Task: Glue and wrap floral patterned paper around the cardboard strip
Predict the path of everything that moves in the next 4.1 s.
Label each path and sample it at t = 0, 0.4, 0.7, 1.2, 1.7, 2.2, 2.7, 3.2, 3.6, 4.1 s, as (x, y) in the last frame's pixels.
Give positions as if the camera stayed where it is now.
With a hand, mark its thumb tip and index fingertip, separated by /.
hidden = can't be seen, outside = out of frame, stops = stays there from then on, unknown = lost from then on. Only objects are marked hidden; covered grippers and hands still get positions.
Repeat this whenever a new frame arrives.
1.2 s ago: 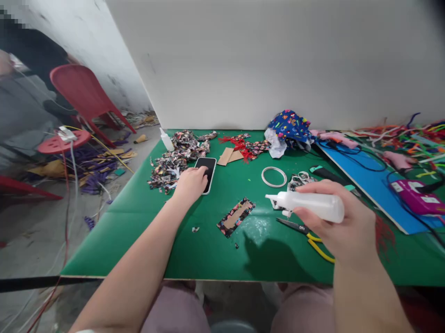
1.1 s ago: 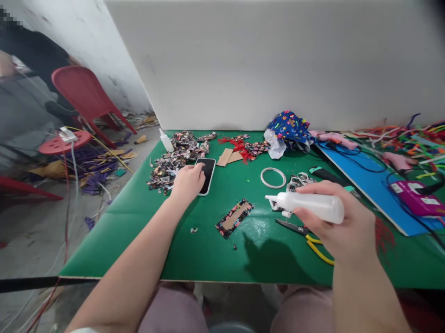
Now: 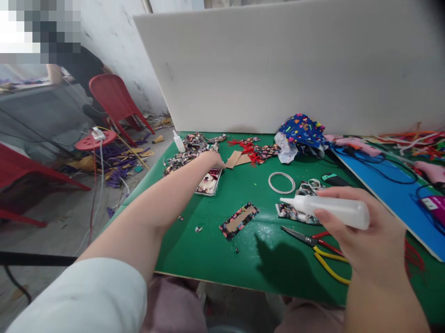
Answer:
white glue bottle with yellow label: (330, 210) (336, 210) (340, 209) (316, 207) (321, 211) (347, 216) (336, 215) (325, 214) (339, 220) (356, 241)
cardboard strip wrapped in floral paper: (239, 220) (239, 220) (239, 220) (239, 219) (246, 225) (263, 250) (267, 258) (268, 253) (269, 250) (269, 249)
right hand: (310, 208)/(319, 199) (316, 206)/(324, 198) (321, 203)/(330, 196) (305, 201)/(311, 196) (353, 189)/(323, 205) (378, 189)/(347, 207) (390, 189)/(333, 208) (364, 183)/(322, 206) (384, 192)/(337, 211) (405, 219)/(346, 225)

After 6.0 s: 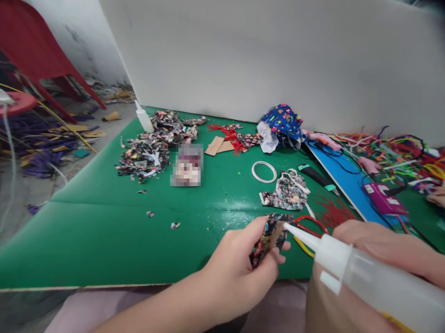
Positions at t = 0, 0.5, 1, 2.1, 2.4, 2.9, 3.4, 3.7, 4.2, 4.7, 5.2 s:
white glue bottle with yellow label: (379, 282) hidden hidden (318, 202) (319, 202) (314, 197) (299, 192) stops
cardboard strip wrapped in floral paper: (268, 242) (265, 241) (263, 245) (264, 246) (263, 247) (256, 248) (256, 247) (255, 248) (258, 256) (260, 263) (260, 259)
left hand: (274, 253)/(279, 259) (274, 255)/(282, 250) (276, 241)/(281, 232) (273, 242)/(281, 224) (273, 243)/(282, 226) (273, 237)/(273, 225) (272, 236)/(271, 226) (273, 236)/(271, 225) (280, 241)/(278, 229) (284, 246)/(283, 237) (281, 248)/(282, 237)

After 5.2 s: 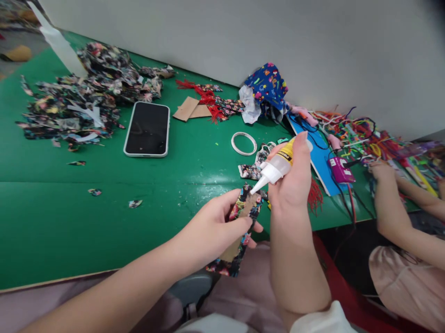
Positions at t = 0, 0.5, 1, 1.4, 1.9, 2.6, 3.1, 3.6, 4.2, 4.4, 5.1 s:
white glue bottle with yellow label: (282, 162) (275, 164) (278, 163) (281, 163) (298, 161) (279, 158) (280, 156) (278, 158) (278, 158) (279, 157) (278, 153)
cardboard strip wrapped in floral paper: (236, 231) (239, 213) (247, 207) (248, 207) (238, 217) (236, 215) (235, 212) (235, 208) (244, 205) (235, 205) (234, 214)
left hand: (258, 219)/(259, 208) (244, 218)/(255, 211) (237, 212)/(252, 192) (238, 212)/(252, 193) (256, 210)/(254, 203) (253, 208)/(251, 203) (251, 206)/(249, 206) (244, 214)/(249, 208) (237, 212)/(250, 193) (239, 209)/(245, 196) (256, 207)/(249, 202)
right hand: (310, 135)/(276, 156) (288, 135)/(272, 156) (285, 136)/(269, 159) (291, 133)/(276, 161) (337, 126)/(291, 133) (293, 141)/(278, 131) (288, 138)/(280, 134) (275, 137)/(277, 137) (275, 136)/(278, 135) (288, 132)/(279, 131) (285, 134)/(275, 132)

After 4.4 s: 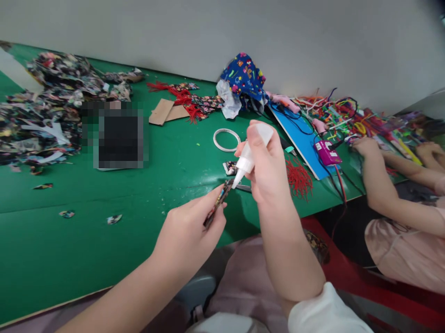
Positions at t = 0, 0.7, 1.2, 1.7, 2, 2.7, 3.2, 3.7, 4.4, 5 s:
white glue bottle with yellow label: (252, 150) (250, 146) (252, 148) (293, 148) (289, 150) (275, 152) (274, 153) (255, 164) (244, 180) (254, 178)
cardboard strip wrapped in floral paper: (218, 205) (212, 215) (215, 207) (215, 226) (214, 235) (213, 238) (212, 236) (211, 233) (202, 243) (201, 243)
left hand: (222, 209)/(228, 194) (233, 205)/(230, 200) (223, 211)/(228, 203) (234, 206)/(234, 203) (236, 212)/(237, 206) (237, 211)/(237, 207) (237, 211)/(238, 207) (234, 211)/(235, 206) (228, 197)/(228, 207) (227, 198)/(224, 210)
right hand: (254, 124)/(251, 124) (250, 126)/(246, 125) (247, 126)/(249, 131) (319, 119)/(274, 141) (309, 125)/(266, 149) (299, 130)/(260, 152) (290, 133)/(255, 152) (248, 153)/(240, 165) (228, 186)/(227, 189) (251, 188)/(238, 182)

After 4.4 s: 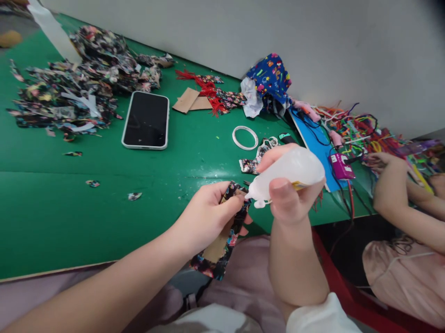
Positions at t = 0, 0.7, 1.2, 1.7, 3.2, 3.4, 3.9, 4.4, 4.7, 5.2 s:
white glue bottle with yellow label: (287, 175) (302, 174) hidden hidden (289, 195) (292, 193) (295, 192) (298, 193) (300, 192) (301, 191)
cardboard strip wrapped in floral paper: (222, 231) (220, 231) (220, 230) (219, 230) (221, 239) (234, 245) (222, 235) stops
left hand: (251, 192)/(248, 202) (249, 192)/(246, 203) (249, 193)/(243, 201) (249, 191)/(244, 199) (246, 200)/(255, 203) (244, 195)/(260, 192) (238, 205)/(246, 172) (229, 169)/(245, 165) (229, 168)/(245, 165) (246, 188)/(245, 165)
right hand: (274, 178)/(262, 182) (302, 182)/(278, 176) unknown

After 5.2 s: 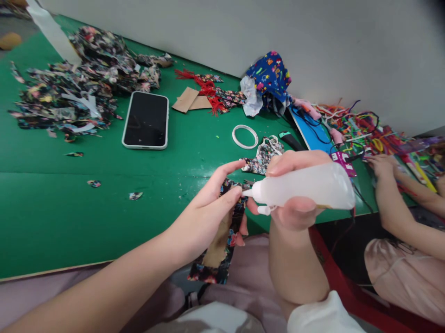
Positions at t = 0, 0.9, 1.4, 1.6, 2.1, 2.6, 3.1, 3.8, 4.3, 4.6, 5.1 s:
white glue bottle with yellow label: (302, 188) (334, 159) (379, 165) (364, 162) (323, 155) (293, 152) (288, 155) (293, 156) (292, 156) (291, 155) (299, 155)
cardboard strip wrapped in floral paper: (220, 233) (219, 233) (219, 232) (219, 228) (225, 221) (228, 229) (226, 230) (224, 227) stops
left hand: (247, 187)/(246, 164) (248, 185)/(245, 163) (242, 172)/(245, 166) (237, 180)/(243, 167) (245, 177)/(261, 200) (258, 209)/(259, 193) (257, 209)/(259, 193) (255, 206)/(255, 199) (255, 207)/(258, 193) (257, 205)/(258, 193) (258, 203)/(257, 194)
right hand: (293, 208)/(270, 176) (366, 149)/(310, 153) (398, 162)/(378, 134) unknown

